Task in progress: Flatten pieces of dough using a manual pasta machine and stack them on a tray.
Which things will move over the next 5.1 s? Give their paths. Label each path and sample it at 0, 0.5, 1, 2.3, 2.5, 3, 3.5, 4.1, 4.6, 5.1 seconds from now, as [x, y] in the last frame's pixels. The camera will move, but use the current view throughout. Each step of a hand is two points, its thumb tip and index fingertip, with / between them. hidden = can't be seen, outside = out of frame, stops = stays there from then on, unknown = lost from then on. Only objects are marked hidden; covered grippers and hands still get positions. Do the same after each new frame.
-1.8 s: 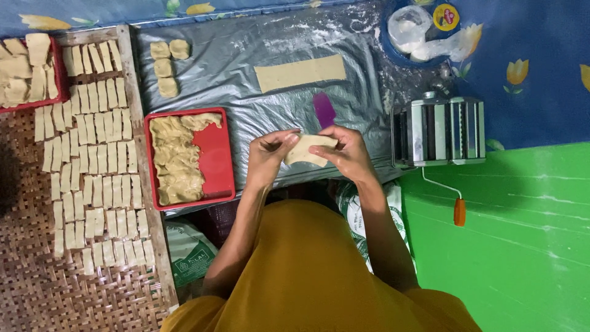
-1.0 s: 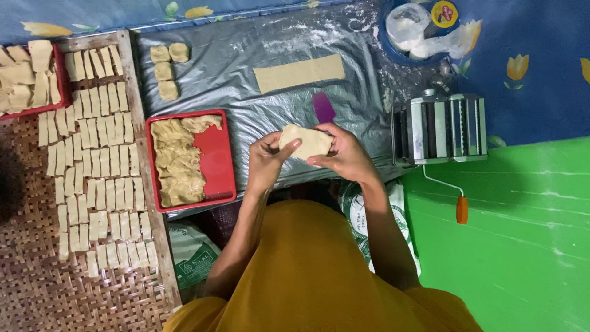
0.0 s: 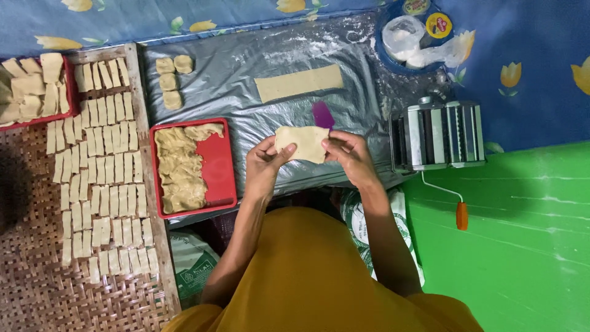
flattened piece of dough: [302, 144] [303, 147] [304, 147] [420, 139] [425, 138] [426, 139] [430, 141] stops
pasta machine crank with orange handle: [462, 215] [462, 215] [462, 215] [462, 215] [462, 215] [462, 215] [462, 215] [387, 203] [379, 197] [356, 204]
left hand: [295, 146]/[290, 135] [305, 149]/[293, 141] [303, 149]/[293, 140] [407, 139]/[398, 124] [392, 142]/[387, 129] [434, 133]/[441, 117] [441, 135]/[440, 132] [440, 137]/[442, 135] [447, 130]/[447, 132] [446, 129]/[453, 130]
right hand: [324, 143]/[322, 135] [318, 144]/[319, 145] [308, 154]/[316, 144] [426, 143]/[435, 142] [426, 144]/[436, 142] [425, 141]/[433, 138] [449, 166]/[460, 158] [387, 200]/[386, 199] [376, 194]/[374, 209] [345, 202]/[350, 218]

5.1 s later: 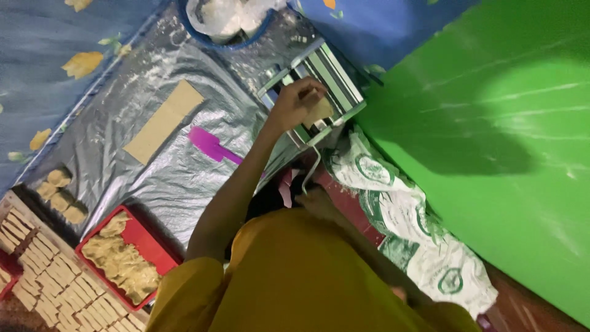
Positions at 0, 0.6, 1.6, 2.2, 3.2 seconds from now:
flattened piece of dough: [319, 111] [320, 111] [319, 115] [322, 119] [286, 132]
pasta machine crank with orange handle: [306, 192] [358, 176] [353, 158] [317, 193] [381, 154]
left hand: [321, 92]/[328, 87] [315, 92]/[328, 87] [264, 107]/[285, 107] [292, 121]/[295, 117] [278, 129]/[280, 131]
right hand: [296, 196]/[308, 208] [354, 186]/[363, 191] [345, 155]/[350, 167] [308, 203]/[312, 209] [375, 153]/[386, 166]

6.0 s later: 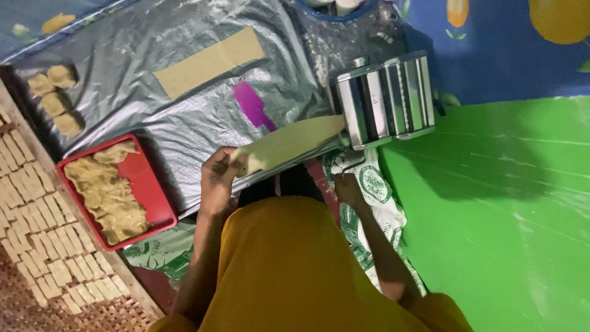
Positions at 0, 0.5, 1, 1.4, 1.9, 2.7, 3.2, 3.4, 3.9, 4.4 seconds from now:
flattened piece of dough: [288, 143] [247, 153] [255, 172] [243, 155] [234, 162] [205, 182] [200, 183] [197, 184] [174, 201] [176, 196]
pasta machine crank with orange handle: [343, 177] [352, 189] [348, 193] stops
left hand: [242, 160]/[244, 156] [222, 166]/[219, 158] [229, 189]/[230, 173] [197, 194]/[188, 183] [180, 185]/[181, 182] [166, 186]/[176, 185] [183, 197]/[178, 184] [189, 203]/[178, 184] [177, 207]/[180, 188] [168, 196]/[169, 182]
right hand: [335, 177]/[338, 190] [339, 168]/[340, 173] [293, 143]/[271, 142] [311, 123]/[301, 116] [299, 136]/[278, 115] [216, 159]/[214, 144] [210, 167]/[218, 151] [210, 169]/[213, 157] [185, 208]/[164, 200] [244, 151]/[233, 150]

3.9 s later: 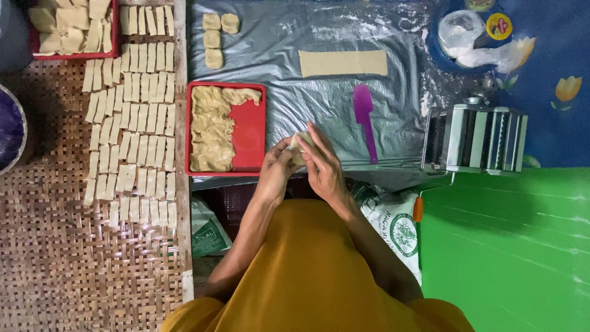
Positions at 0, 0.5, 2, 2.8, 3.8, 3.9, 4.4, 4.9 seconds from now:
flattened piece of dough: [299, 146] [302, 142] [322, 150] [316, 157] [310, 154] [310, 154] [311, 153] [304, 145]
left hand: [296, 152]/[303, 139] [302, 137]/[299, 130] [309, 154]/[309, 141] [305, 145]/[302, 137] [295, 141]/[296, 140] [297, 142]/[296, 141] [306, 149]/[298, 150] [307, 145]/[311, 140]
right hand: [306, 154]/[297, 139] [346, 141]/[336, 137] [331, 140]/[327, 144] [318, 145]/[314, 149] [318, 140]/[309, 138] [311, 142]/[307, 140] [312, 146]/[315, 149] [315, 151]/[310, 146]

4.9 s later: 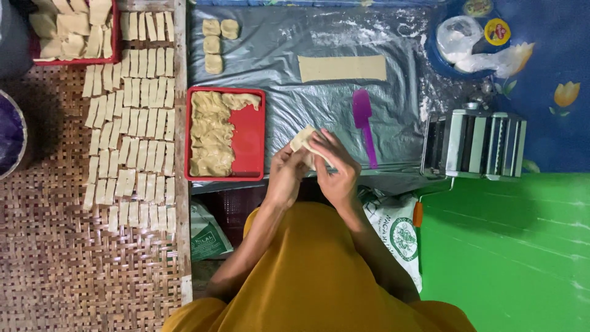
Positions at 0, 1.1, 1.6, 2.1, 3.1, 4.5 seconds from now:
flattened piece of dough: [305, 144] [311, 144] [310, 142] [322, 117] [317, 94] [329, 87]
left hand: [307, 144]/[311, 138] [293, 137]/[309, 126] [307, 136]/[312, 117] [319, 123]/[313, 116] [321, 82]/[321, 83] [333, 87]/[324, 78]
right hand: [316, 150]/[311, 144] [312, 153]/[318, 143] [316, 147]/[318, 142] [324, 116]/[328, 112] [325, 82]/[323, 63] [331, 86]/[341, 98]

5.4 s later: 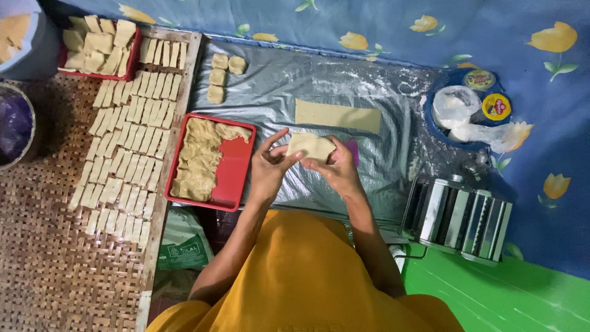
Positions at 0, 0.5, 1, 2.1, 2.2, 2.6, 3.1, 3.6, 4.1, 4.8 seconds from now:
flattened piece of dough: [310, 147] [292, 142] [305, 152] [302, 143] [304, 139] [307, 144] [305, 148] [307, 152] [308, 144] [309, 143]
left hand: [305, 155]/[288, 130] [288, 141]/[291, 136] [299, 140]/[301, 137] [304, 141]/[298, 128] [307, 145]/[299, 132] [301, 144]/[298, 136] [299, 141]/[296, 127] [300, 140]/[302, 130] [308, 148]/[296, 119] [310, 140]/[304, 135]
right hand: [298, 166]/[311, 146] [300, 152]/[302, 149] [310, 143]/[309, 144] [311, 143]/[311, 142] [316, 139]/[315, 139] [312, 139]/[313, 141] [308, 143]/[311, 137] [310, 144]/[310, 133] [314, 144]/[313, 132] [315, 145]/[315, 134]

